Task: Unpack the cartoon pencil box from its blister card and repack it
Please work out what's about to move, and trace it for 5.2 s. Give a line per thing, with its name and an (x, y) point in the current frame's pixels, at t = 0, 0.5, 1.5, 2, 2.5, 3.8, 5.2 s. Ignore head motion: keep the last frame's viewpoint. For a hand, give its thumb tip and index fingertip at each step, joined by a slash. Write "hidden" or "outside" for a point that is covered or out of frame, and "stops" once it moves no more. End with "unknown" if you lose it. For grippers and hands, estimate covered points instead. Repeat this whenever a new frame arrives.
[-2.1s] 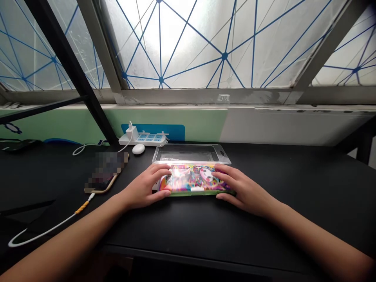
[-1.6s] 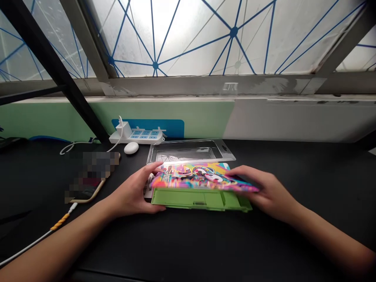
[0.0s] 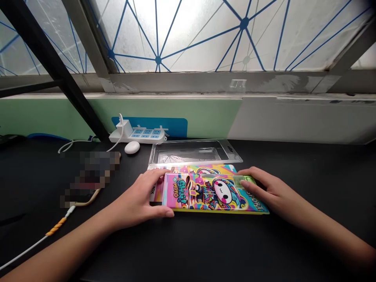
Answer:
cartoon pencil box: (213, 193) (208, 193) (207, 196) (210, 196) (209, 191) (191, 155) (188, 159)
printed cardboard backing card: (196, 180) (196, 180) (196, 180) (196, 180) (196, 180) (196, 180) (220, 224)
clear plastic blister tray: (196, 152) (196, 152) (196, 152) (196, 152) (196, 152) (196, 152) (194, 160)
left hand: (171, 210)/(169, 171) (169, 213)/(168, 165) (159, 204)/(169, 172) (160, 199)/(168, 172) (162, 206)/(164, 166) (172, 169)/(174, 153) (154, 163)/(170, 155)
right hand: (240, 182)/(235, 177) (220, 186)/(215, 177) (223, 235)/(207, 230) (258, 231)/(240, 176) (244, 209)/(240, 170) (214, 165)/(208, 156) (196, 187)/(210, 188)

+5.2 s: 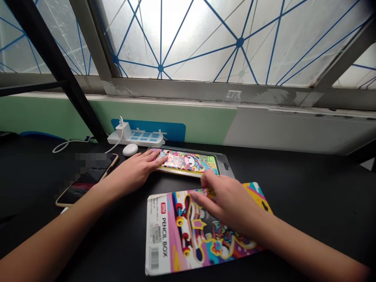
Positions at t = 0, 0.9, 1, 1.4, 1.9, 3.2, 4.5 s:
cartoon pencil box: (185, 163) (186, 173) (186, 172) (188, 172) (191, 175) hidden hidden
printed cardboard backing card: (214, 227) (266, 191) (268, 189) (273, 186) (266, 195) (204, 181) (199, 184)
clear plastic blister tray: (191, 164) (192, 176) (192, 175) (194, 175) (197, 178) hidden hidden
left hand: (152, 166)/(168, 158) (163, 168)/(162, 153) (164, 169)/(163, 155) (164, 170)/(164, 156) (172, 172)/(169, 155) (147, 152)/(156, 144) (158, 158)/(153, 148)
right hand: (193, 190)/(206, 191) (232, 169)/(235, 174) (234, 167)/(237, 172) (238, 165)/(242, 169) (231, 168)/(235, 174) (160, 159)/(170, 155) (222, 171)/(222, 167)

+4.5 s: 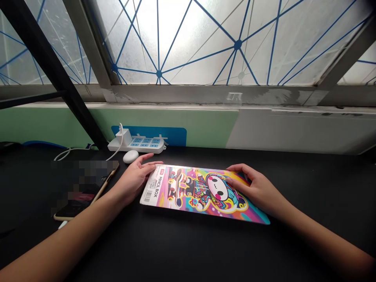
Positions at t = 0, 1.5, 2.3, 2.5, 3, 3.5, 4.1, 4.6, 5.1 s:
cartoon pencil box: hidden (195, 192) (204, 189) (202, 180) (200, 182) hidden hidden hidden (185, 181)
printed cardboard backing card: (203, 192) (197, 207) (207, 187) (207, 175) (204, 173) (206, 183) (208, 182) (210, 182) (235, 184)
clear plastic blister tray: hidden (198, 195) (207, 189) (207, 179) (204, 183) hidden hidden hidden (189, 183)
left hand: (158, 165)/(154, 155) (165, 206)/(175, 175) (169, 180)/(164, 149) (166, 169)/(159, 150) (168, 188)/(163, 180) (172, 200)/(178, 190) (163, 171)/(165, 167) (165, 169)/(163, 164) (161, 168)/(160, 164)
right hand: (226, 177)/(226, 173) (231, 211)/(231, 201) (235, 186)/(234, 168) (238, 184)/(241, 160) (239, 188)/(236, 175) (230, 200)/(218, 186) (219, 205)/(208, 181) (165, 209)/(163, 174) (199, 215)/(187, 176)

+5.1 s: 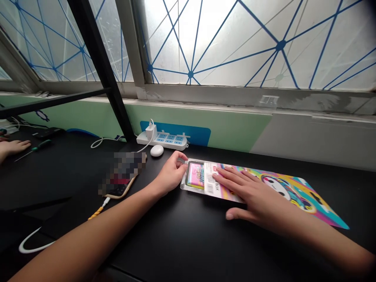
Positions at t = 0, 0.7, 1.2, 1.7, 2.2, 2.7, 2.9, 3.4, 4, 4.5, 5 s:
cartoon pencil box: (213, 180) (207, 176) (205, 176) (206, 175) (216, 169) (216, 169) (216, 169) (216, 169) (215, 170) (216, 169) (223, 163)
printed cardboard backing card: (267, 190) (310, 202) (298, 200) (315, 204) (307, 231) (238, 214) (237, 212) stops
clear plastic blister tray: (216, 183) (216, 180) (219, 182) (217, 179) (228, 172) stops
left hand: (188, 164)/(187, 161) (177, 162)/(181, 161) (202, 182)/(203, 166) (208, 194)/(211, 171) (201, 174)/(206, 166) (209, 171)/(214, 163) (212, 184)/(212, 164) (205, 168)/(209, 162) (203, 169)/(204, 159) (204, 169)/(201, 152) (202, 163)/(203, 152)
right hand: (225, 214)/(213, 176) (280, 204)/(253, 186) (263, 200)/(241, 182) (281, 202)/(253, 187) (276, 240)/(248, 214) (184, 227)/(179, 195) (189, 229)/(181, 202) (205, 193)/(201, 196) (229, 178)/(228, 163) (229, 178)/(231, 162) (242, 169)/(242, 154)

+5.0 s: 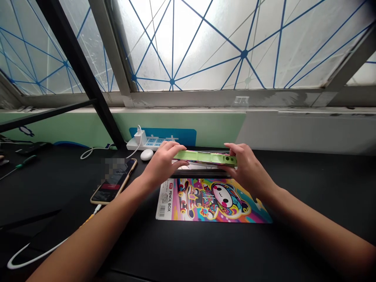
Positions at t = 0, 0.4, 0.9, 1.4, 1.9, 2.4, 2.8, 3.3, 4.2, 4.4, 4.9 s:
cartoon pencil box: (204, 158) (219, 209) (212, 204) (216, 209) (218, 208) (222, 203) (222, 202) (220, 200) (219, 201) (221, 202) (219, 205)
left hand: (187, 160)/(186, 151) (185, 222)/(197, 209) (179, 222)/(181, 183) (180, 225)/(170, 167) (184, 223)/(180, 188) (184, 206)/(187, 202) (182, 204)/(182, 189) (183, 219)/(179, 179) (180, 219)/(178, 178) (182, 218)/(182, 182) (173, 238)/(178, 183)
right hand: (222, 162)/(221, 149) (269, 222)/(256, 214) (247, 224)/(240, 196) (255, 187)/(251, 194) (280, 249)/(245, 199) (255, 199)/(248, 191) (252, 192)/(244, 183) (248, 197)/(244, 186) (211, 186)/(213, 187) (214, 184)/(215, 185) (260, 266)/(244, 236)

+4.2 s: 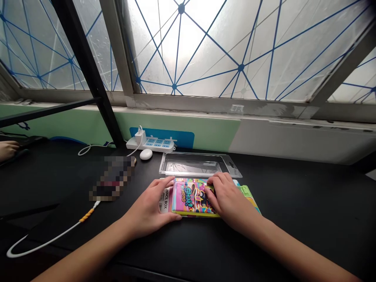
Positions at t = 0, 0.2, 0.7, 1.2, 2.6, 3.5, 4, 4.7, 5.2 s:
cartoon pencil box: (213, 199) (214, 200) (213, 202) (214, 201) (197, 163) (197, 164) (194, 162) (196, 174) (198, 174)
printed cardboard backing card: (204, 197) (204, 197) (204, 197) (204, 197) (204, 197) (209, 198) (216, 224) (264, 195) (276, 195)
clear plastic blister tray: (200, 165) (200, 165) (200, 165) (200, 165) (200, 165) (201, 166) (199, 164) (200, 177) (203, 178)
left hand: (177, 215)/(176, 177) (178, 213)/(180, 181) (170, 231)/(176, 182) (168, 192)/(176, 181) (179, 168)/(173, 151) (174, 167)/(181, 159) (179, 169)/(186, 158) (179, 180)/(189, 169) (187, 184)/(193, 167)
right hand: (206, 186)/(208, 187) (209, 183)/(210, 184) (246, 255)/(233, 230) (255, 229)/(239, 188) (217, 171)/(215, 158) (195, 211)/(192, 186) (199, 194)/(209, 197) (238, 171)/(243, 180) (239, 175)/(244, 182)

